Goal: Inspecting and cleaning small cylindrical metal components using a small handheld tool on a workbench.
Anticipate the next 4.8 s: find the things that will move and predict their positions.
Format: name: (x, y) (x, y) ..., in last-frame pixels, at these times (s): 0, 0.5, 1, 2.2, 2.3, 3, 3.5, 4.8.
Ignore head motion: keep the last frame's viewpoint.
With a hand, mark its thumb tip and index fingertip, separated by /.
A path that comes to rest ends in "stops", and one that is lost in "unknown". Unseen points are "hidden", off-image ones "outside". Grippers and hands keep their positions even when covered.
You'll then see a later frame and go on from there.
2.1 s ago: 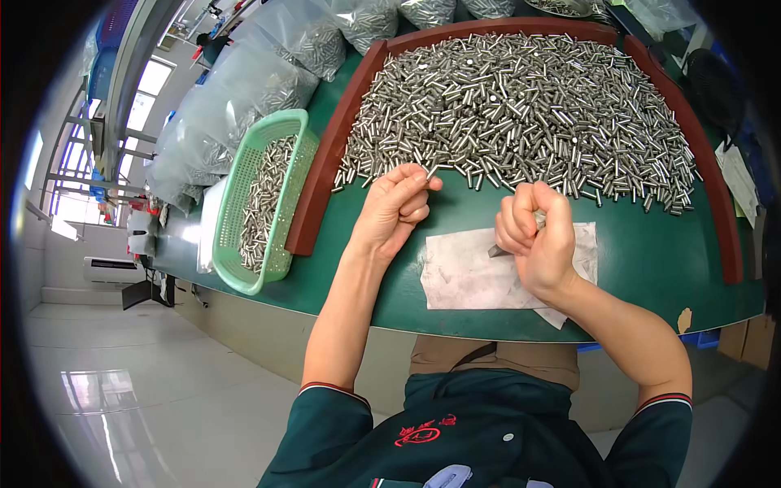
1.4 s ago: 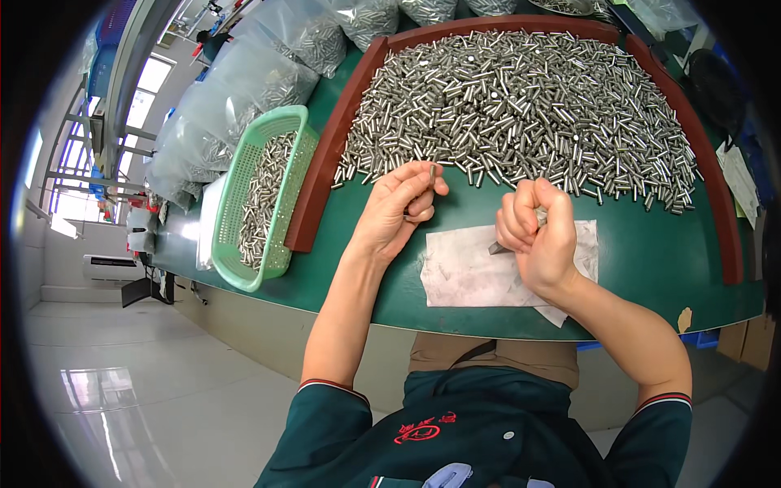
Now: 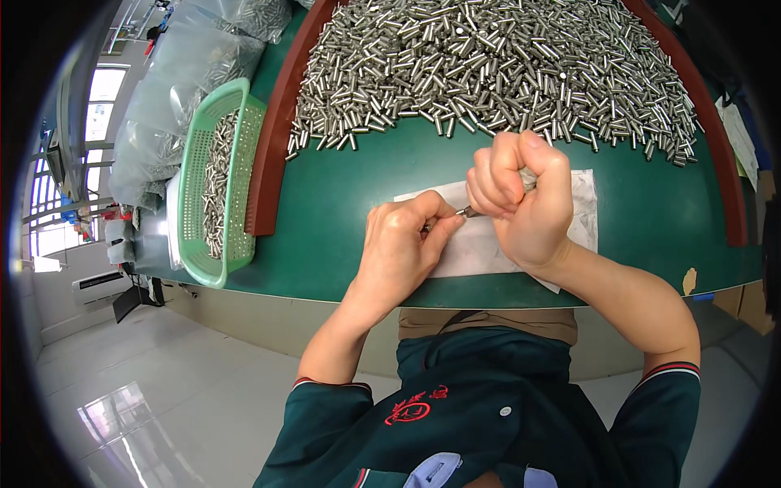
small cylindrical metal pin: (460, 212) (422, 181) hidden hidden hidden hidden hidden hidden
small cylindrical metal pin: hidden hidden hidden (355, 137) (355, 137) (373, 144) (386, 150) hidden
left hand: (453, 220)/(439, 224) (420, 190)/(421, 202) (212, 177)/(233, 168) (346, 151)/(337, 149) (351, 155)/(342, 151) unknown

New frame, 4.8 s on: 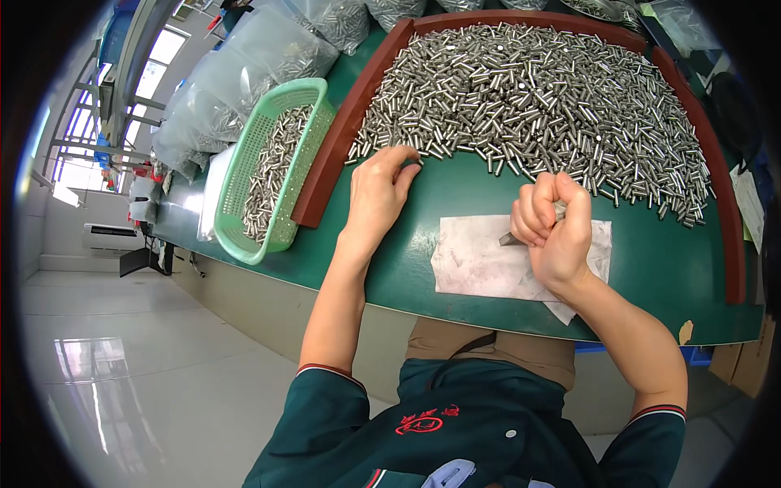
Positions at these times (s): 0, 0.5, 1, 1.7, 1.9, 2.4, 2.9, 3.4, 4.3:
small cylindrical metal pin: hidden (424, 170) (445, 189) (494, 239) stops
left hand: (412, 168)/(409, 158) (417, 173)/(412, 171) (441, 188)/(441, 196) (484, 242)/(476, 239) (484, 244)/(473, 242) stops

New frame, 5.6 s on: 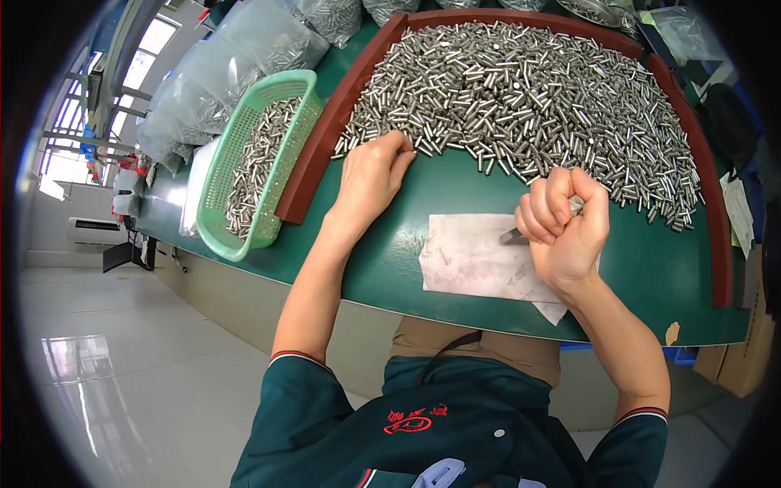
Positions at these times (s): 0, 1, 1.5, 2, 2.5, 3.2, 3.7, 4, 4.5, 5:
small cylindrical metal pin: hidden hidden hidden (431, 163) (486, 230) (486, 233) (487, 228) (442, 177) hidden hidden
left hand: (406, 156)/(401, 150) (403, 148)/(413, 156) (404, 152)/(409, 159) (424, 167)/(418, 164) (476, 234)/(469, 233) (475, 238)/(467, 235) (478, 232)/(468, 230) (440, 173)/(445, 180) (416, 144)/(414, 141) (452, 193)/(446, 190)

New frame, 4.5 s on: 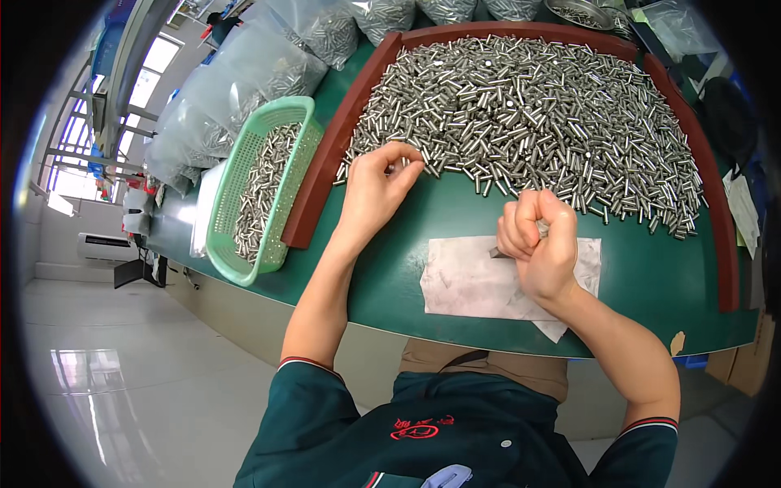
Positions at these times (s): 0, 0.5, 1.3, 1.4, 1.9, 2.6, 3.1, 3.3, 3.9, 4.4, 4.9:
small cylindrical metal pin: hidden (461, 213) (482, 251) (481, 251) (483, 250) (484, 248) (442, 202) hidden hidden hidden hidden
small cylindrical metal pin: hidden hidden hidden hidden hidden hidden hidden hidden (430, 173) (432, 186) (482, 247)
left hand: (415, 169)/(412, 166) (451, 218)/(445, 215) (473, 254)/(462, 250) (473, 256)/(461, 252) (474, 255)/(462, 252) (475, 254)/(463, 252) (438, 193)/(453, 197) (408, 169)/(422, 183) (427, 177)/(416, 180) (425, 185)/(436, 183) (474, 250)/(467, 245)

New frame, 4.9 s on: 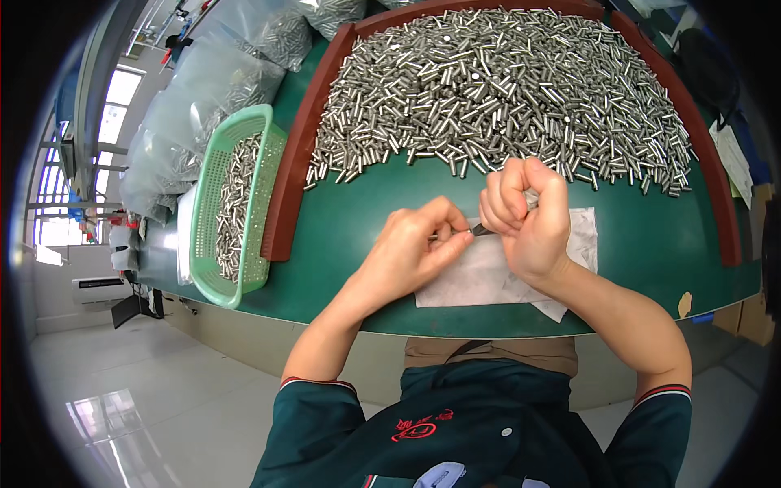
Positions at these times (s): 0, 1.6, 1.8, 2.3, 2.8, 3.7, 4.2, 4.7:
small cylindrical metal pin: (469, 231) (472, 239) (471, 239) (471, 238) (417, 190) hidden hidden hidden
left hand: (460, 235)/(452, 231) (461, 245)/(449, 245) (462, 245)/(450, 245) (462, 243)/(448, 245) (412, 194)/(422, 195) (404, 157)/(397, 169) (411, 168)/(405, 165) (409, 168)/(404, 168)
right hand: (522, 167)/(522, 210) (537, 162)/(534, 217) (536, 162)/(533, 218) (519, 192)/(514, 235) (518, 184)/(521, 227) (521, 175)/(525, 220) stops

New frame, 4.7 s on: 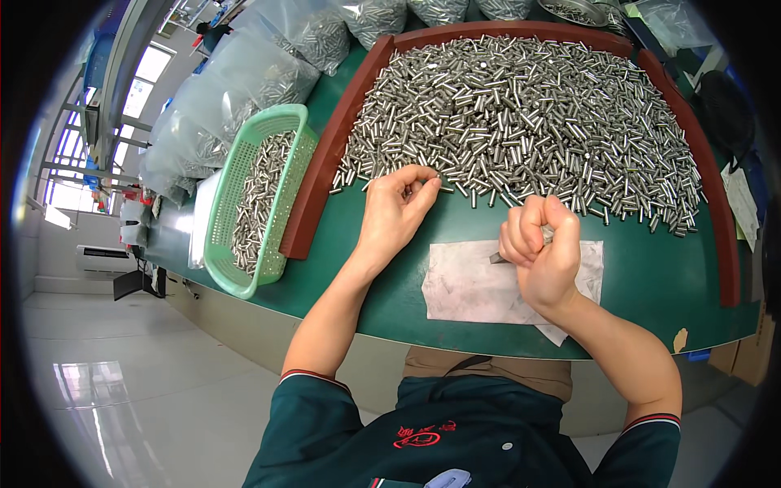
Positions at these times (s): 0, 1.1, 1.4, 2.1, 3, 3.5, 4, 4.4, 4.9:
small cylindrical metal pin: (438, 181) (485, 255) (485, 255) (482, 242) hidden hidden hidden hidden hidden
small cylindrical metal pin: hidden hidden hidden hidden (448, 195) (483, 252) (481, 253) (485, 253) (429, 206)
left hand: (433, 185)/(428, 185) (475, 263)/(466, 256) (476, 263)/(465, 256) (472, 246)/(461, 244) (444, 202)/(439, 198) (470, 255)/(464, 254) (469, 256)/(464, 255) (473, 257)/(463, 257) (425, 207)/(428, 213)

